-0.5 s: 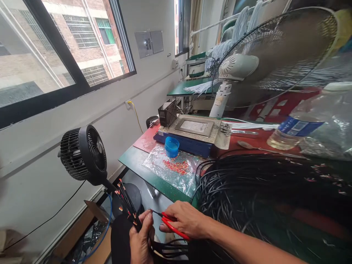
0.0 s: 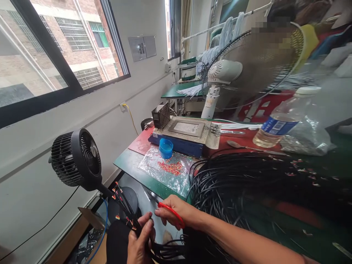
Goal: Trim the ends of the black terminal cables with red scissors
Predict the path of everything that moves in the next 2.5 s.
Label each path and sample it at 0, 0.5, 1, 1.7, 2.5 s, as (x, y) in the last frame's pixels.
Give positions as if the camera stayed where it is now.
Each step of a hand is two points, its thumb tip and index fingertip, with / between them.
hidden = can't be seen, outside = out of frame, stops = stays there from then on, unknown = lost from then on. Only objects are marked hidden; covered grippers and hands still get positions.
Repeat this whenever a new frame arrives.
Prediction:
bunch of black terminal cables: (131, 219) (135, 216) (137, 214) (144, 218) (138, 219)
left hand: (150, 219)/(149, 213) (154, 220)/(154, 216) (155, 220)/(158, 219) (161, 226)/(165, 228) (157, 222)/(161, 230)
right hand: (155, 212)/(165, 224) (158, 216)/(166, 224) (159, 213)/(168, 223) (161, 225)/(173, 229) (159, 218)/(157, 226)

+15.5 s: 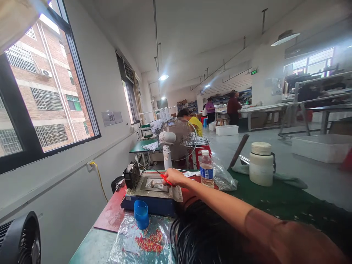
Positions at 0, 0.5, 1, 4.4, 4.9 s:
red-handled scissors: (164, 177) (175, 173) (164, 176) (197, 182) (177, 258)
long metal spoon: (161, 184) (171, 180) (161, 181) hidden (194, 198)
right hand: (165, 184)/(166, 185) (177, 179)/(177, 179) (164, 181)/(165, 181) (196, 183)/(199, 187) outside

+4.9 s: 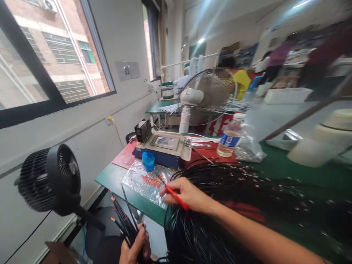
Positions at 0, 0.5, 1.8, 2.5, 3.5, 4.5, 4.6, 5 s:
red-handled scissors: (172, 193) (151, 214) (148, 234) (149, 221) (150, 218) (150, 218) (150, 218) (152, 225)
bunch of black terminal cables: (129, 229) (129, 235) (114, 234) (123, 233) (125, 231) (127, 231) (128, 231) (135, 236)
left hand: (143, 228)/(144, 228) (144, 233)/(146, 236) (129, 228)/(131, 229) (139, 232)/(143, 237) (139, 231)/(144, 241) (140, 232)/(146, 241) (141, 232)/(146, 241) (147, 242)/(148, 259)
right hand: (165, 198)/(164, 198) (142, 224)/(148, 230) (141, 243)/(158, 240) (141, 231)/(150, 238) (141, 224)/(148, 241) (141, 222)/(148, 236) (141, 224)/(148, 237) (144, 239)/(156, 244)

